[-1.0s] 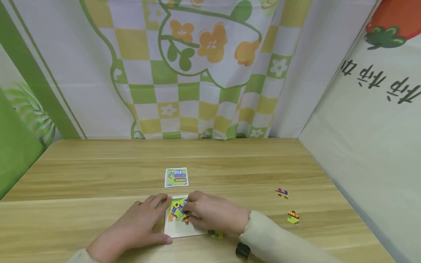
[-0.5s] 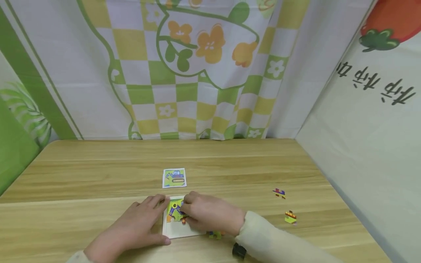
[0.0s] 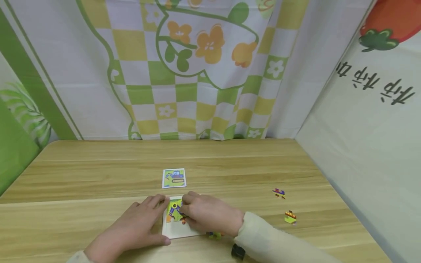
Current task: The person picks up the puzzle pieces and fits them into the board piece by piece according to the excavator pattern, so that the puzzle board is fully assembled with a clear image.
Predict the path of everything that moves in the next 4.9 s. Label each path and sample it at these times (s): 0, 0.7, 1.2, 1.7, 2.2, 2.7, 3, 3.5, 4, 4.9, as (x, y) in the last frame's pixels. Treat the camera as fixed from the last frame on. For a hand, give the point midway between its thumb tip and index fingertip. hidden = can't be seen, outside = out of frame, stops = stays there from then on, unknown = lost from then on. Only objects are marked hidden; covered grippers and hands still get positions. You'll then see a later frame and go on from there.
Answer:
right hand: (189, 215) (187, 214) (210, 205) (244, 196) (271, 192) (280, 193) (280, 193) (280, 194) (283, 191) (273, 191)

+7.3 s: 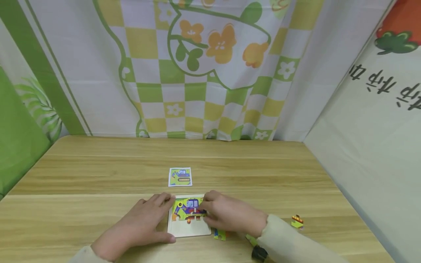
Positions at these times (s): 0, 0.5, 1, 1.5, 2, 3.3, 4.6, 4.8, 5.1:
green, blue and orange corner puzzle piece: (220, 235) (220, 235) (220, 235) (220, 235) (220, 235) (228, 217) (225, 213) (226, 211) (226, 210)
right hand: (204, 214) (202, 214) (202, 214) (202, 213) (217, 225) (230, 215) (229, 212) (230, 210) (230, 209)

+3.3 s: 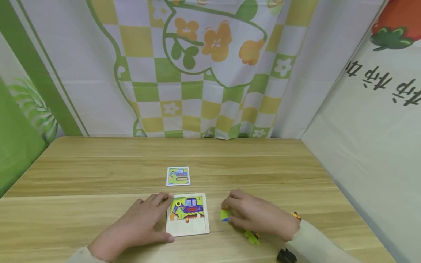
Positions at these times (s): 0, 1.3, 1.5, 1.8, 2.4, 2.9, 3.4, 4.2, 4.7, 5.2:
green, blue and orange corner puzzle piece: (226, 216) (223, 212) (224, 209) (224, 208) (210, 213) (187, 220) (175, 226) stops
right hand: (228, 213) (227, 211) (228, 208) (228, 208) (215, 212) (194, 219) (184, 225) (184, 227) (187, 223) (226, 205)

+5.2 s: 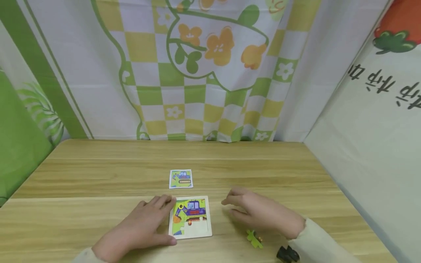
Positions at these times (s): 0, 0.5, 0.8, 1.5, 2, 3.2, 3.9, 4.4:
green tabbed edge puzzle piece: (255, 238) (255, 238) (253, 237) (252, 233) (251, 229) (250, 214) (219, 220) (199, 225)
right hand: (228, 207) (251, 221) (258, 238) (256, 234) (255, 229) (252, 216) (223, 219) (205, 224)

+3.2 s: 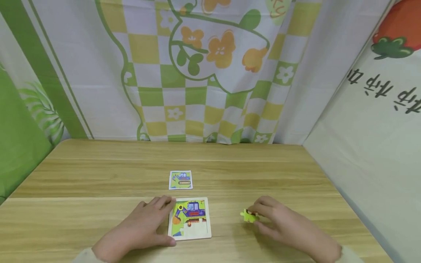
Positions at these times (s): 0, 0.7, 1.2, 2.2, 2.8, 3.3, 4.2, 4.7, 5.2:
green tabbed edge puzzle piece: (249, 216) (219, 221) (198, 226) (188, 228) stops
right hand: (252, 218) (223, 220) (205, 225) (194, 230) (194, 229) (224, 226) (286, 221) (300, 227) (299, 226)

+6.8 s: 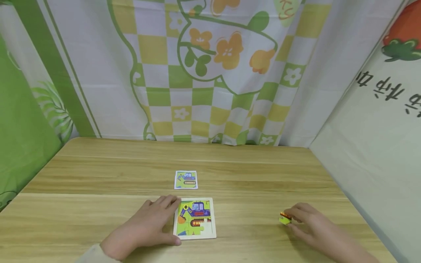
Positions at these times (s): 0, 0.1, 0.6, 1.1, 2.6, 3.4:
green corner puzzle piece with orange track: (285, 218) (281, 218) (262, 217) (239, 219) (204, 227) (205, 227)
right hand: (287, 219) (282, 218) (264, 219) (242, 220) (210, 227) (212, 217)

